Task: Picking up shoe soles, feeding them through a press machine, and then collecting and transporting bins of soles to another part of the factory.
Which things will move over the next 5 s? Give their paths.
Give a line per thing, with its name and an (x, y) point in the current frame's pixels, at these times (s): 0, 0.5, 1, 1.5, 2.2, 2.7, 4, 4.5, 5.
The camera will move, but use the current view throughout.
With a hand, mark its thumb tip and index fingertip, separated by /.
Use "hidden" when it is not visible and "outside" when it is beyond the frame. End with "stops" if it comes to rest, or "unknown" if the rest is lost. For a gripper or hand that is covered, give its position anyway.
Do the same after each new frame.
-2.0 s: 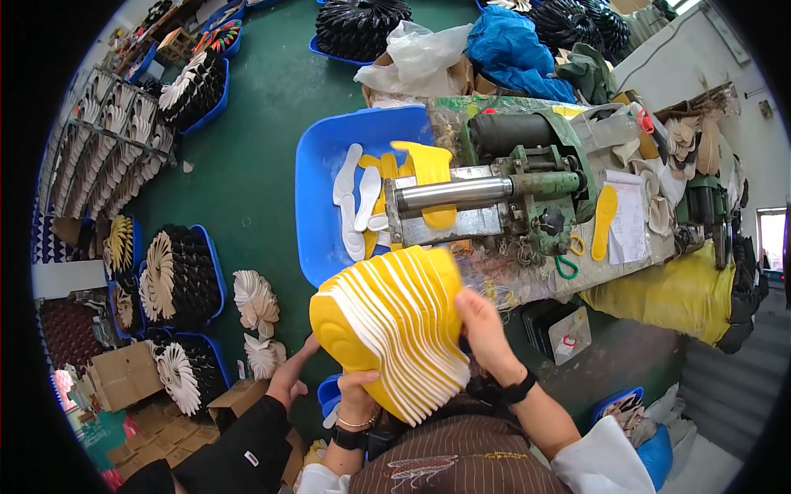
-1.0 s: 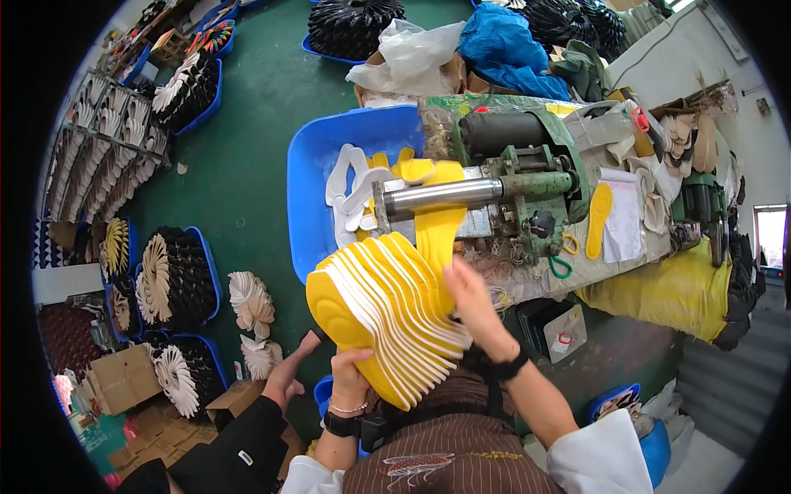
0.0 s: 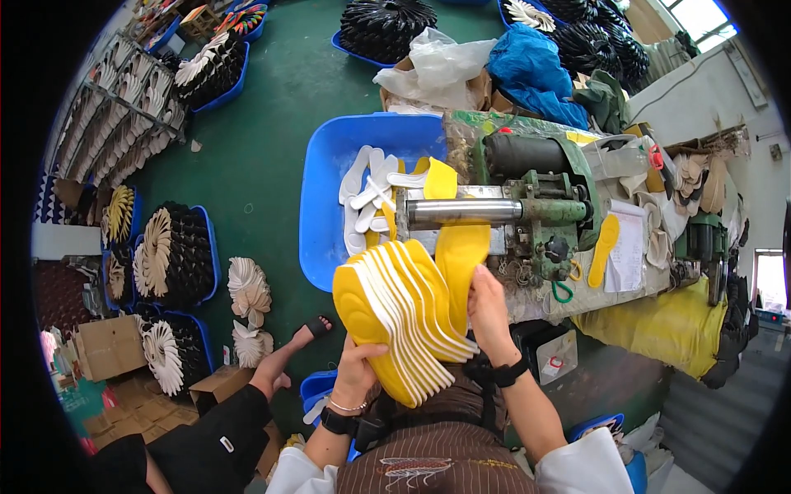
stack of yellow and white insoles: (398, 321) (396, 319) (399, 316) (396, 310) (401, 313) (394, 314) (385, 313) (444, 246) hidden
left hand: (380, 352)/(380, 312) (385, 345)/(384, 313) (389, 336)/(387, 308) (385, 332)/(383, 307) (389, 329)/(385, 306) (389, 328)/(386, 306) (387, 323)/(382, 305) (402, 318)/(397, 295) (353, 350)/(343, 333)
right hand: (476, 281)/(458, 281) (451, 308)/(436, 303) (473, 279)/(461, 278) (441, 295)/(429, 298) (446, 302)/(434, 307) (464, 282)/(451, 280) (470, 292)/(461, 294) (456, 283)/(452, 287) (593, 267)/(601, 272)

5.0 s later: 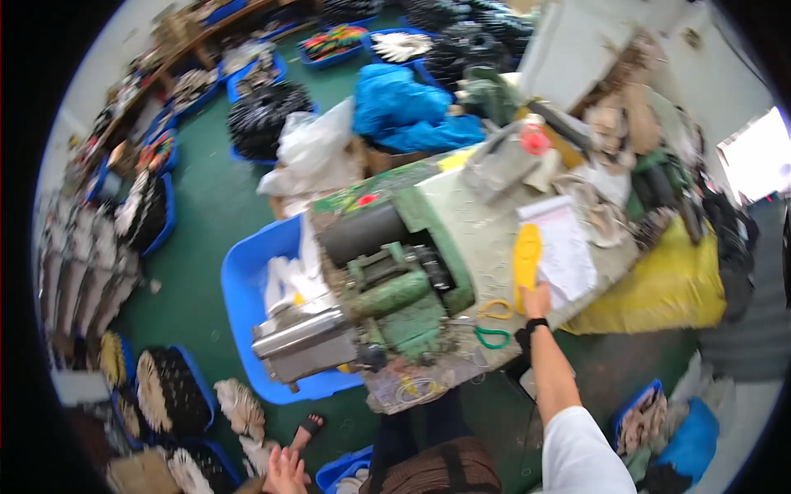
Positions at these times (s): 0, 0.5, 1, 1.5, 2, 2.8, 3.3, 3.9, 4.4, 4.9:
yellow insole with white underside: (526, 263) (339, 395) (351, 288) (340, 314) (327, 319) (308, 325) (308, 325) (308, 325) (301, 322) (323, 481)
blue plastic bin of insoles: (294, 309) (294, 309) (301, 312) (324, 309) (315, 312) (263, 411) (329, 469) (408, 492) (516, 468) (498, 432)
left hand: (281, 462)/(275, 448) (272, 439)/(267, 429) (263, 390)/(244, 383) (328, 332)/(304, 300) (245, 358)/(238, 358) outside outside outside (542, 450)/(543, 449) (544, 438)/(542, 435)
right hand: (521, 285)/(535, 284) (344, 432)/(347, 430) (350, 402)/(354, 399) (373, 383)/(377, 382) (378, 382)/(382, 381) (360, 408)/(358, 402) (424, 438)/(415, 428) (321, 398)/(324, 388) (312, 309)/(301, 296) (346, 456)/(345, 456)

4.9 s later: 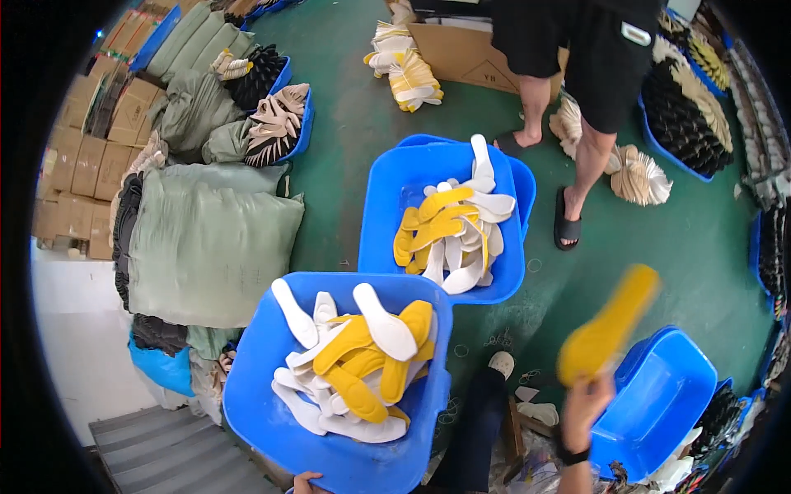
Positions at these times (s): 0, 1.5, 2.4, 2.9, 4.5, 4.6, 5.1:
blue plastic bin of insoles: (342, 377) (194, 165) (220, 33) (278, 11) (241, 7) (231, 11) (211, 24)
blue plastic bin of insoles: (445, 225) (357, 111) (335, 3) outside outside outside (252, 6)
left hand: (317, 479)/(315, 464) (123, 269)/(134, 271) (197, 43)/(197, 46) (255, 20)/(255, 22) (240, 7)/(240, 8) (232, 11)/(232, 12) (212, 23)/(211, 25)
right hand: (578, 373)/(577, 369) (343, 199)/(356, 199) outside/(353, 2) outside outside outside outside

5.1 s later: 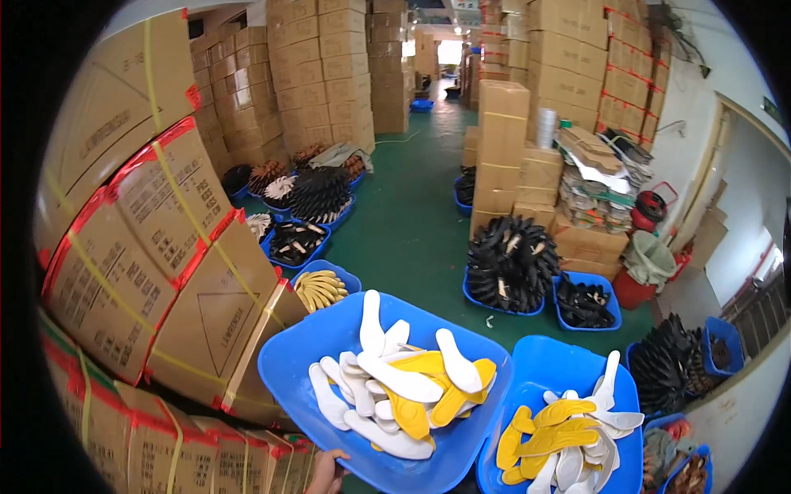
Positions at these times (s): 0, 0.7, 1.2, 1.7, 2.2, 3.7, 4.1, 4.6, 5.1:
blue plastic bin of insoles: (387, 389) (339, 218) (322, 200) (334, 163) (367, 126) (414, 100) (429, 94) (446, 88) (472, 85)
blue plastic bin of insoles: (562, 430) (452, 233) (408, 185) (407, 146) (420, 119) (453, 100) (465, 97) (474, 93) (492, 92)
left hand: (345, 455)/(345, 446) (318, 251)/(315, 247) (303, 212)/(301, 213) (319, 165)/(316, 166) (353, 121)/(351, 121) (410, 99)/(409, 99) (424, 91)/(422, 93) (443, 88)/(442, 89) (464, 83)/(464, 83)
right hand: outside (463, 270)/(467, 270) (424, 195)/(426, 197) (416, 149)/(419, 151) (425, 120)/(427, 123) (457, 98)/(458, 100) (467, 95)/(469, 97) (473, 93)/(473, 93) (488, 92)/(488, 93)

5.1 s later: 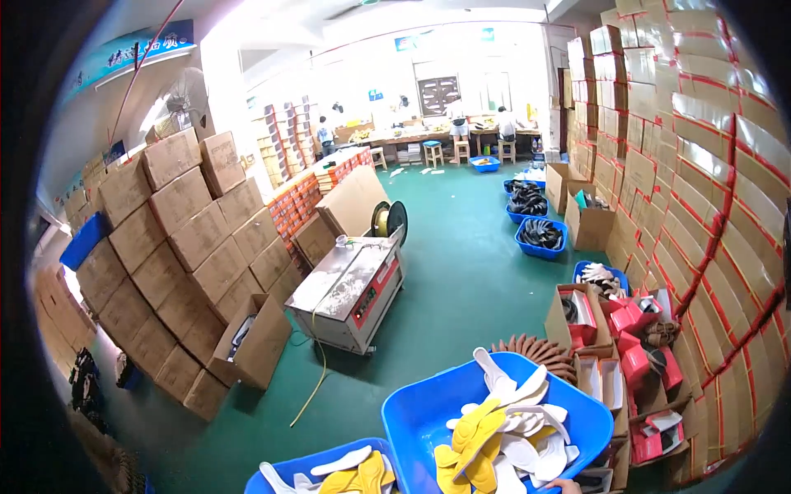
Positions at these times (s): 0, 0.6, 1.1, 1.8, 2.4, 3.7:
blue plastic bin of insoles: (328, 479) (327, 318) (372, 259) (407, 199) (415, 176) (421, 149)
blue plastic bin of insoles: (497, 432) (468, 306) (471, 249) (473, 197) (472, 169) (463, 159)
left hand: outside (321, 361)/(322, 362) (345, 280)/(345, 281) (387, 198)/(385, 200) (403, 171)/(402, 176) (421, 145)/(418, 148)
right hand: (545, 473)/(541, 471) (491, 303)/(492, 303) (480, 261)/(482, 263) (475, 197)/(479, 199) (474, 167)/(477, 169) (468, 157)/(469, 158)

